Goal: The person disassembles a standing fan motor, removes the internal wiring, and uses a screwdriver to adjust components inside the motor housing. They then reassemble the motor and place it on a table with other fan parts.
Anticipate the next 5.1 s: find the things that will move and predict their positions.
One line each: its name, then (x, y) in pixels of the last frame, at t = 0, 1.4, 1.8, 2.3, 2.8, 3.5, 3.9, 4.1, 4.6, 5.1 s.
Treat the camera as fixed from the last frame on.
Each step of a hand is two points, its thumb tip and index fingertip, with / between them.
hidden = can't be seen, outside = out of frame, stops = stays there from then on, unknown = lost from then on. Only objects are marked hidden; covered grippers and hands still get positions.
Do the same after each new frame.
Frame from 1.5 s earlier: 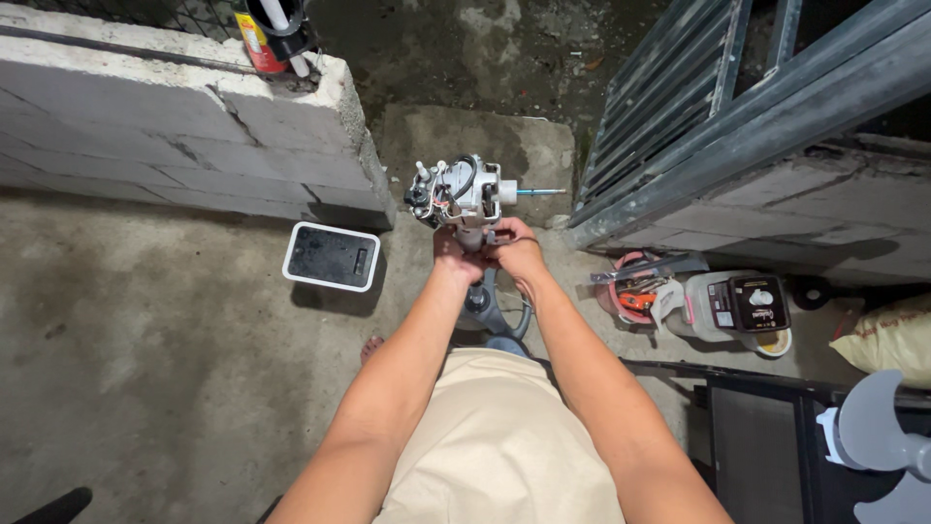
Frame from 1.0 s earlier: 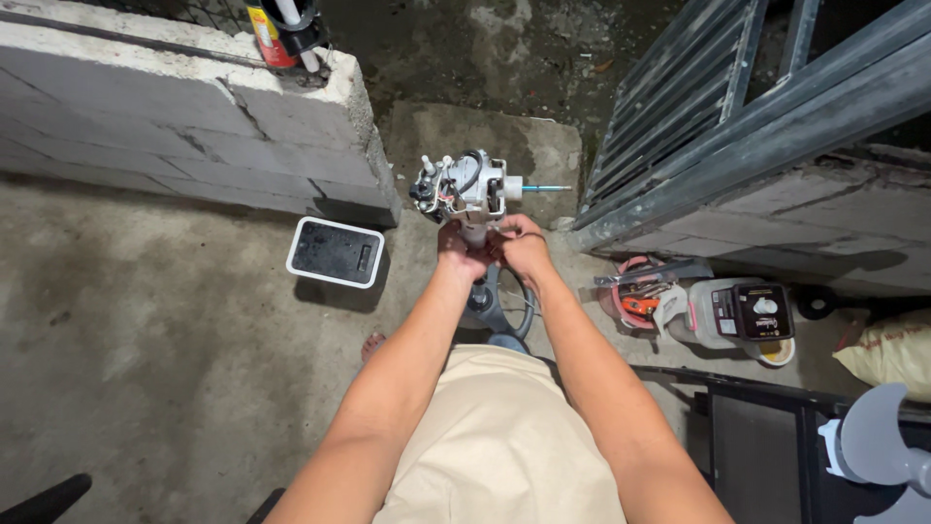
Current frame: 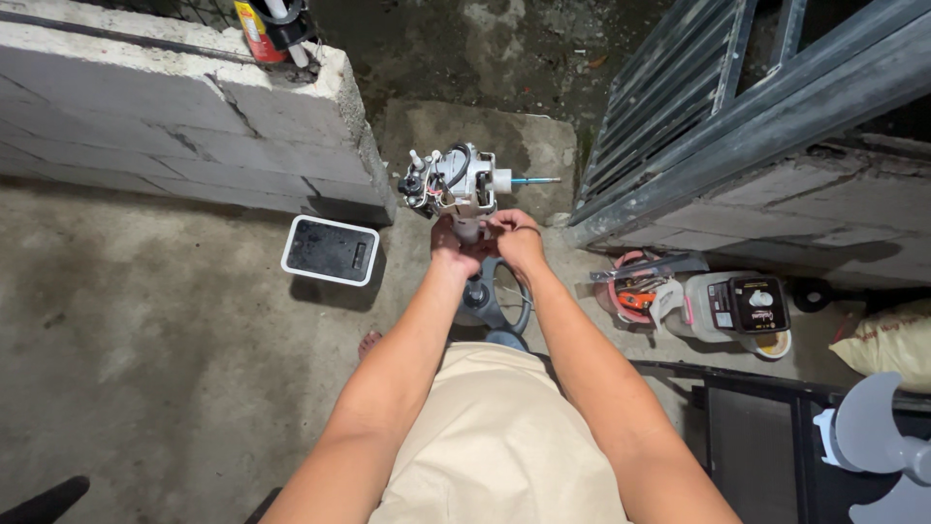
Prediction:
left hand: (448, 214)/(471, 207) (457, 213)/(479, 212) (459, 217)/(482, 213) stops
right hand: (492, 219)/(490, 218) (490, 223)/(491, 227) (488, 236)/(498, 230) (495, 229)/(496, 234) (493, 233)/(503, 229) (493, 233)/(492, 234) (497, 231)/(498, 223) (493, 235)/(498, 217) (493, 235)/(498, 231) (492, 234)/(490, 240)

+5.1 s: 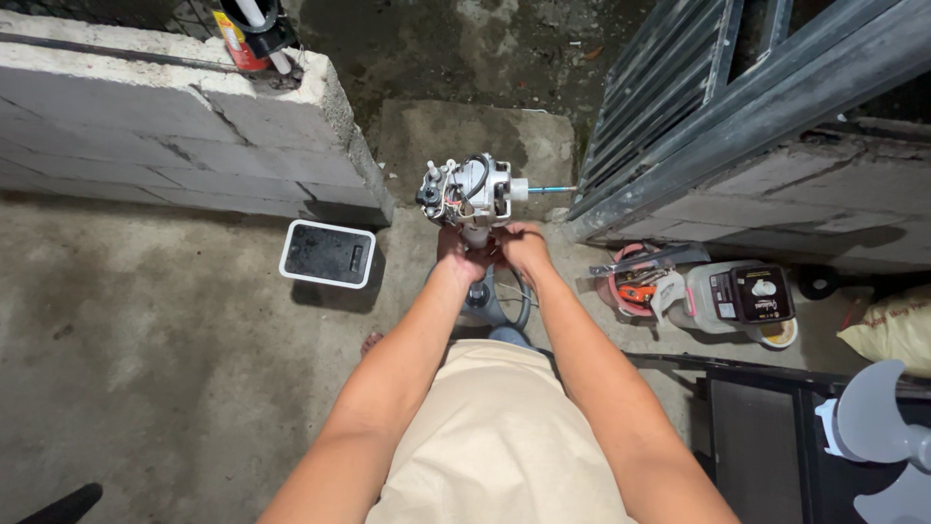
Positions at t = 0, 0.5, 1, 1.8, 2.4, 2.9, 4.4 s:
standing fan with exposed motor: (476, 217) (477, 220) (479, 221) (481, 220) (480, 214) (479, 206) (474, 181)
left hand: (461, 218)/(484, 216) (461, 211)/(492, 214) (461, 215)/(487, 219) (464, 217)/(487, 218) (467, 217)/(489, 211) (463, 211)/(488, 208) (461, 183)/(482, 183)
right hand: (493, 231)/(491, 238) (496, 233)/(498, 230) (497, 238)/(498, 239) (499, 233)/(500, 235) (497, 230)/(503, 226) (502, 219)/(502, 232) (498, 210)/(495, 214)

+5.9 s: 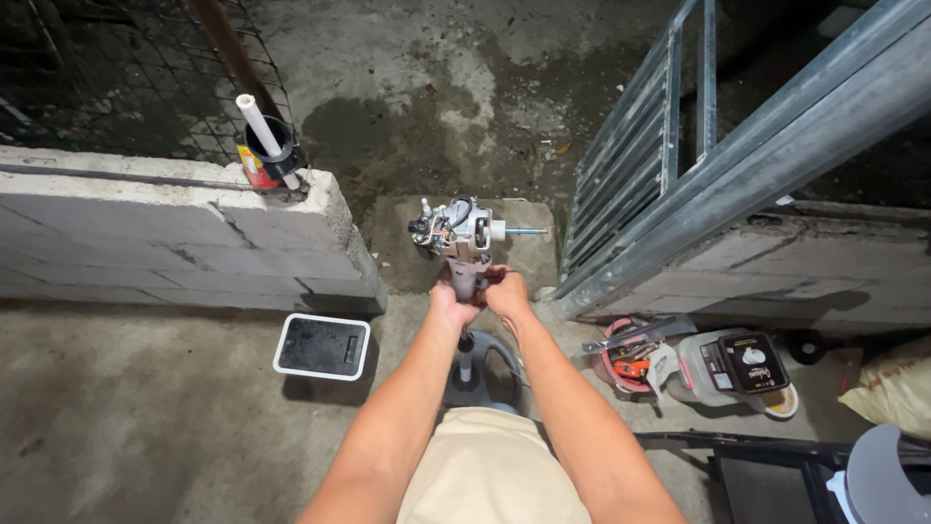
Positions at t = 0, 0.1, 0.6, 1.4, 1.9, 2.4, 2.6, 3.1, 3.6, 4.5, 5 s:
standing fan with exposed motor: (464, 261) (462, 262) (465, 261) (468, 260) (467, 260) (464, 259) (465, 262) (466, 270) (473, 281) (518, 359) (518, 359)
small white knob: (486, 279) (484, 280) (488, 282) (488, 286) (489, 284) (499, 287) hidden hidden hidden (589, 366) (705, 448)
left hand: (448, 263)/(467, 262) (448, 258)/(470, 261) (451, 267)/(472, 264) (452, 267)/(477, 264) (454, 270)/(472, 265) (447, 268)/(468, 268) (445, 269)/(467, 265) (439, 280)/(466, 287) (456, 301)/(467, 314) (544, 368)/(550, 368) (630, 414)/(633, 402)
right hand: (477, 294)/(483, 274) (478, 289)/(480, 278) (480, 290)/(488, 274) (490, 282)/(483, 278) (485, 297)/(488, 276) (500, 286)/(494, 267) (472, 289)/(479, 261) (458, 280)/(467, 264) (470, 302)/(473, 288) (567, 374)/(571, 357) (686, 445)/(685, 429)

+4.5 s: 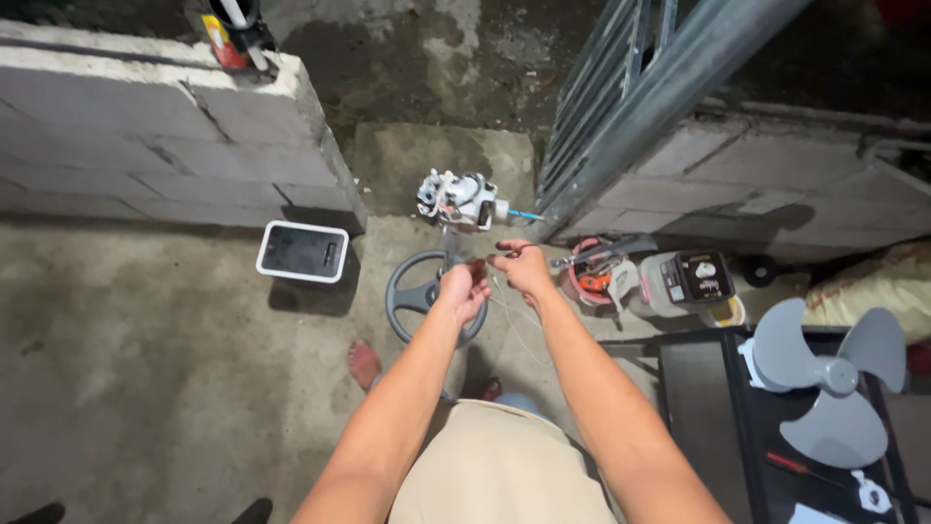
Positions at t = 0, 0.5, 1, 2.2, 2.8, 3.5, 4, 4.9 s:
small white knob: (511, 253) (606, 315) (727, 414) (803, 516) (832, 517) (821, 476) (827, 457) (828, 435)
left hand: (477, 264)/(482, 263) (549, 296)/(554, 287) (703, 380)/(706, 381) outside/(828, 521) (836, 516)/(842, 507) (849, 480)/(848, 475) (851, 467)/(855, 450) (792, 444)/(791, 425)
right hand: (488, 260)/(496, 247) (596, 317)/(598, 306) (733, 420)/(737, 408) outside outside (872, 504)/(877, 493) (862, 480)/(881, 464) (852, 463)/(881, 456)

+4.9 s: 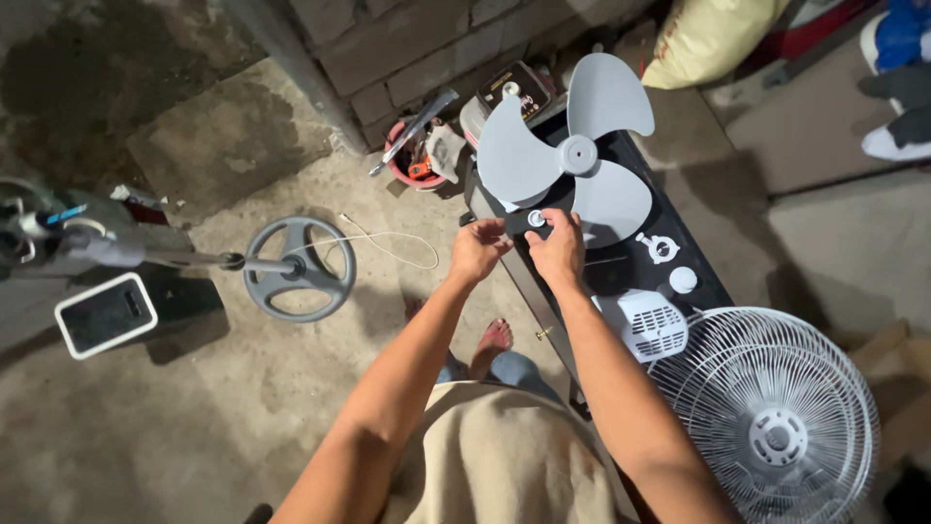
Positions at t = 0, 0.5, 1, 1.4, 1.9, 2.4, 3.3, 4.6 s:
standing fan with exposed motor: (119, 252) (119, 252) (119, 252) (119, 252) (119, 252) (119, 252) (119, 252) (55, 179)
red-handled screwdriver: (596, 261) (596, 261) (578, 258) (510, 239) (409, 265) (313, 289) (198, 259) (160, 227)
left hand: (507, 244)/(504, 227) (478, 253)/(472, 239) (473, 275)/(467, 263) (466, 266)/(466, 264) (399, 258)/(413, 265) (297, 274)/(313, 283) (188, 256)/(195, 255) (103, 199)/(94, 193)
right hand: (529, 235)/(546, 216) (530, 248)/(539, 229) (545, 267)/(548, 256) (506, 258)/(505, 241) (411, 277)/(398, 261) (285, 318)/(263, 306) (186, 279)/(192, 265) (135, 248)/(140, 238)

